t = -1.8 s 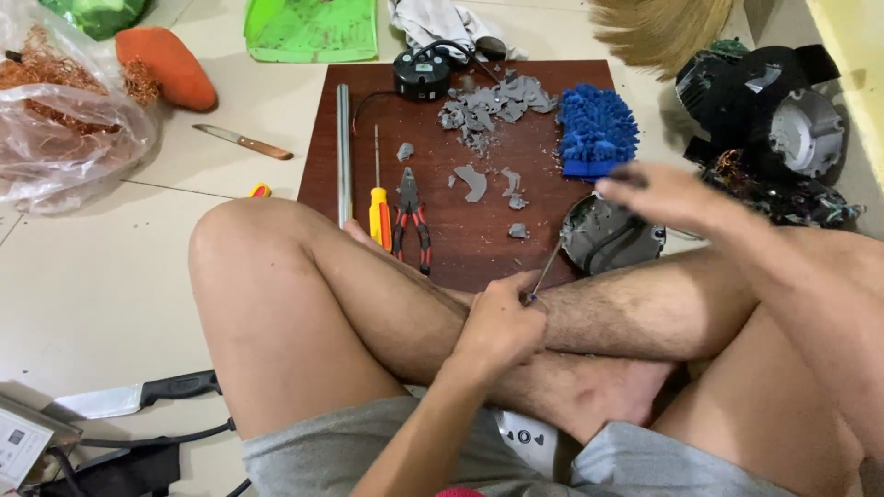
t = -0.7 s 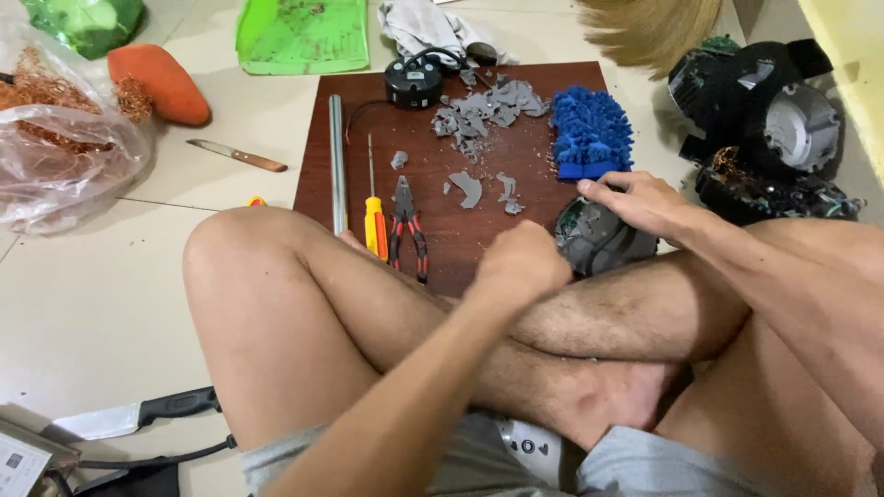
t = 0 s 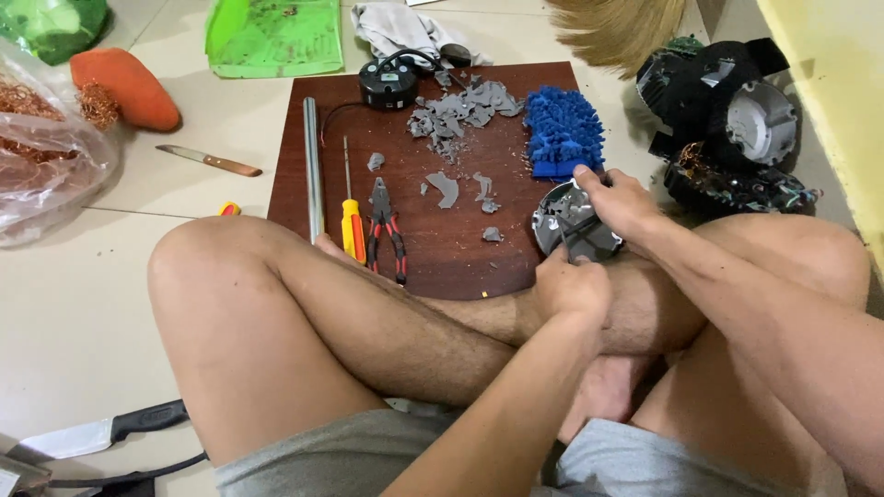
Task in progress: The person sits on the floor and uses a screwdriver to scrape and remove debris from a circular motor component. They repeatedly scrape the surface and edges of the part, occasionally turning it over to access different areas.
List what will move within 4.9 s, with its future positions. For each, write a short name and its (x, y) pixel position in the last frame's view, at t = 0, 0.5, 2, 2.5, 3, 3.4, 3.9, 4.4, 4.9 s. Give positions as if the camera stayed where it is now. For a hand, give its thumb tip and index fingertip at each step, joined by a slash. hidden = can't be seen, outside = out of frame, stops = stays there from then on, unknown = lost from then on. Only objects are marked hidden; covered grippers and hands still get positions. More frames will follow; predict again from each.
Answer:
blue-handled screwdriver: (565, 248) (503, 262) (546, 256) (524, 260) (519, 263) (522, 257) (525, 249) (523, 256) (515, 237)
round motor component with gray filling: (577, 224) (559, 235) (570, 226) (560, 232) (563, 230) (559, 228) (567, 229) (577, 226) (574, 226)
left hand: (579, 258)/(582, 252) (494, 289)/(509, 271) (552, 270)/(552, 255) (520, 288)/(522, 262) (517, 292)/(520, 268) (518, 277)/(523, 260) (519, 285)/(521, 261) (524, 289)/(521, 265) (505, 253)/(511, 233)
right hand: (584, 164)/(599, 183) (543, 182)/(553, 195) (563, 168)/(574, 186) (559, 218)/(563, 197) (553, 226)/(552, 208) (551, 217)/(557, 204) (558, 207)/(562, 192) (529, 117)/(546, 121) (579, 192)/(580, 173)

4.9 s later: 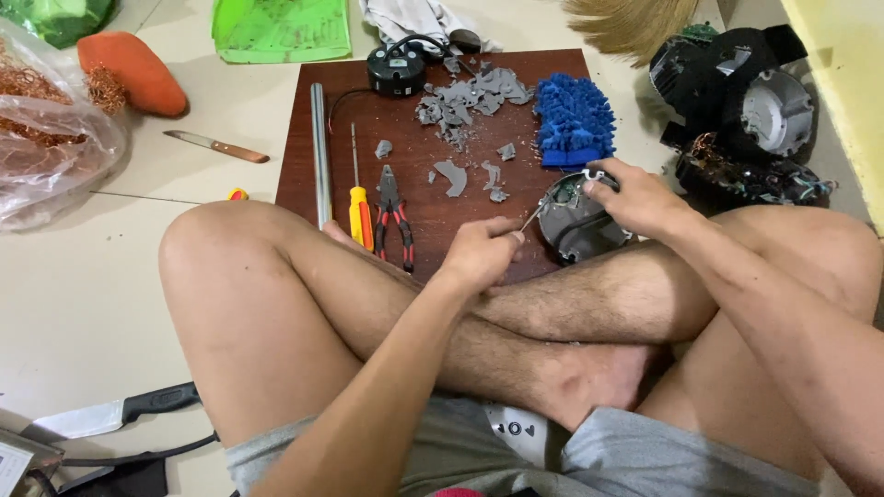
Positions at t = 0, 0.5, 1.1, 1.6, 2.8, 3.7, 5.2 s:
blue-handled screwdriver: (524, 228) (526, 254) (531, 243) hidden (524, 250) hidden (538, 255)
left hand: (514, 243)/(519, 224) (519, 268)/(525, 251) (507, 265)/(546, 246) (554, 266)/(563, 271) (519, 266)/(530, 250) (529, 285)/(531, 279) (534, 274)/(539, 263)
right hand: (589, 183)/(589, 164) (583, 184)/(590, 164) (582, 190)/(579, 169) (587, 182)/(587, 162) (576, 194)/(576, 171) (571, 197)/(574, 172) (589, 188)/(602, 165)

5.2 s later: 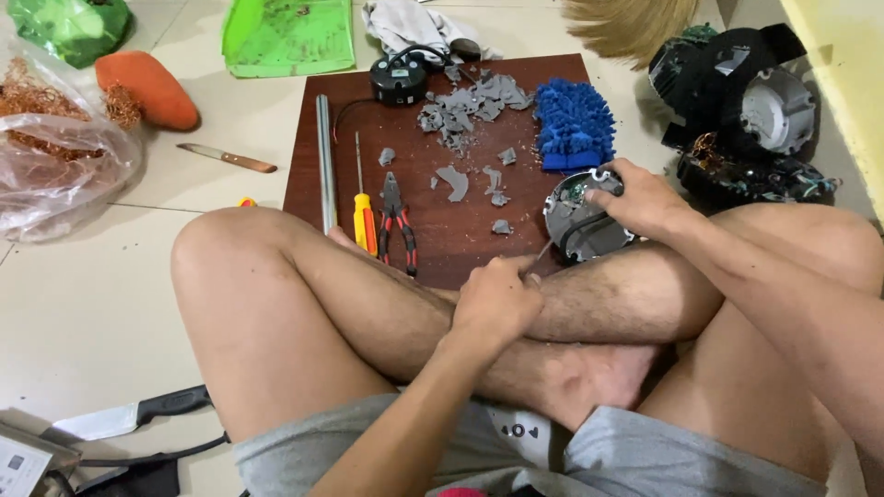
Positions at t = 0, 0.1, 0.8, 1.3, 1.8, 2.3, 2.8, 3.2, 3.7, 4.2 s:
left hand: (533, 277)/(539, 265) (525, 277)/(531, 266) (556, 272)/(552, 262) (556, 278)/(551, 266) (552, 279)/(548, 266) (530, 277)/(536, 260) (524, 270)/(537, 262) (554, 259)/(553, 261) (536, 272)/(541, 262) (521, 265)/(524, 252)
right hand: (589, 191)/(602, 169) (584, 193)/(598, 173) (597, 187)/(609, 172) (574, 203)/(565, 195) (550, 194)/(557, 182) (598, 198)/(605, 171) (586, 205)/(594, 174) (580, 205)/(582, 174) (576, 208)/(579, 175) (575, 216)/(572, 181)

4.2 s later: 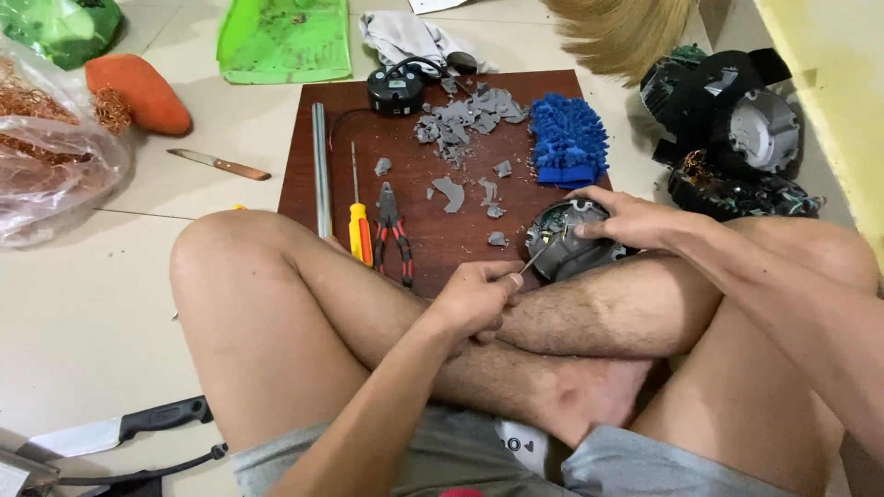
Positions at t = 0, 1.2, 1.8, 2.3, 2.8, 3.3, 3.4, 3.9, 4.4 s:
blue-handled screwdriver: (526, 266) (525, 269) (514, 278) (517, 282) (517, 279) (521, 276) (520, 277) (517, 269) (521, 270)
round motor component with gray filling: (573, 240) (562, 245) (556, 245) (554, 243) (551, 243) (568, 239) stops
left hand: (517, 279)/(520, 266) (518, 291)/(521, 273) (516, 290)/(520, 266) (519, 296)/(531, 274) (517, 298)/(528, 277) (530, 291)/(526, 267) (532, 291)/(526, 266) (525, 295)/(518, 267) (520, 294)/(522, 268)
right hand: (570, 231)/(567, 196) (548, 224)/(551, 207) (555, 210)/(577, 173) (563, 213)/(581, 198) (567, 222)/(578, 195) (565, 207)/(593, 203) (566, 210)/(593, 204) (578, 203)/(603, 195) (566, 218)/(597, 194)

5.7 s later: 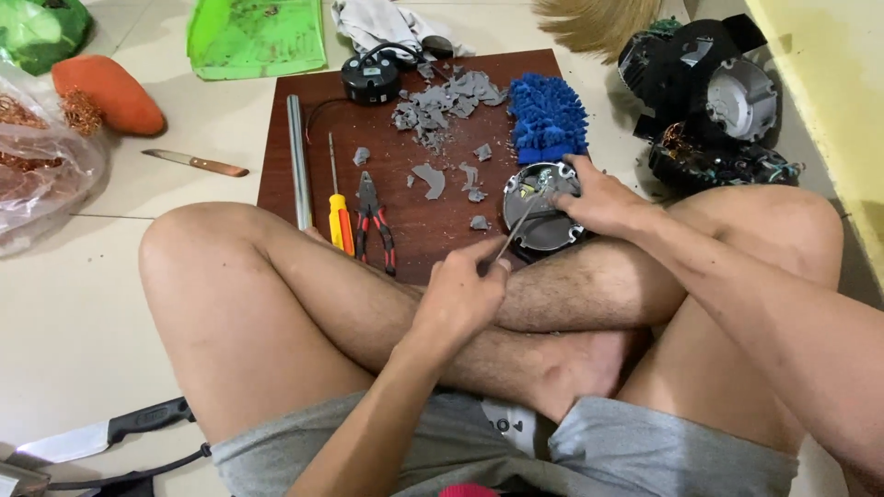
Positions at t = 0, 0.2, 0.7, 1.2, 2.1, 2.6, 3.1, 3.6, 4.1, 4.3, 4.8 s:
blue-handled screwdriver: (501, 250) (509, 240) (538, 229) (567, 218) (498, 236) (505, 234) (505, 235) (512, 220) (558, 209) (552, 217) (536, 221)
round motor component with gray filling: (546, 208) (546, 209) (562, 196) (552, 205) (535, 212) (534, 213) (532, 214) (529, 214) (532, 205) (534, 199) (521, 200)
left hand: (506, 260)/(510, 241) (505, 248)/(517, 235) (541, 203)/(539, 210) (590, 243)/(582, 234) (503, 256)/(509, 237) (500, 244)/(503, 231) (493, 244)/(501, 232) (504, 241)/(510, 221) (576, 230)/(584, 220) (552, 229)/(558, 223) (538, 229)/(538, 221)
right hand: (552, 196)/(564, 158) (554, 195)/(563, 160) (554, 198)/(544, 158) (563, 182)/(577, 159) (545, 172)/(555, 166) (551, 177)/(562, 170) (545, 178)/(547, 162) (523, 173)/(508, 162) (553, 166)/(545, 155) (559, 157)/(556, 147) (545, 163)/(540, 150)

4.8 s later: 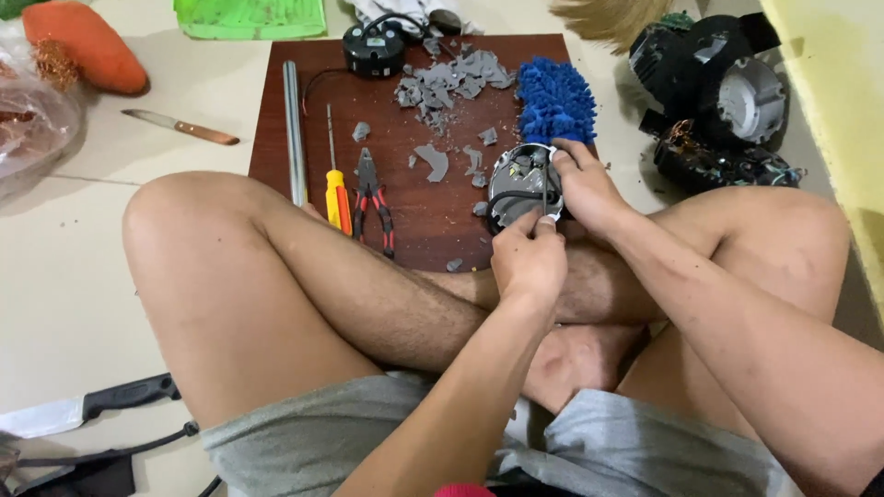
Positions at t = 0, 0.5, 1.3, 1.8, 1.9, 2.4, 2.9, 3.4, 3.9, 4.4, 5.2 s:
blue-handled screwdriver: (544, 211) (490, 227) (498, 262) (499, 259) (499, 260) (495, 262) (488, 264) (491, 267) (489, 272) (489, 277) (454, 243)
left hand: (547, 219)/(545, 211) (487, 237)/(485, 228) (508, 248)/(495, 225) (510, 248)/(502, 227) (512, 249)/(501, 229) (510, 250)/(509, 253) (502, 252)/(501, 256) (505, 255)/(502, 250) (500, 263)/(504, 262) (508, 261)/(503, 259) (468, 241)/(464, 237)
right hand: (555, 151)/(549, 138) (546, 159)/(537, 146) (538, 177)/(531, 176) (549, 170)/(534, 170) (552, 172)/(536, 170) (529, 168)/(542, 174) (527, 173)/(533, 163) (510, 174)/(535, 169) (515, 165)/(521, 160) (515, 183)/(524, 164) (521, 177)/(551, 141)

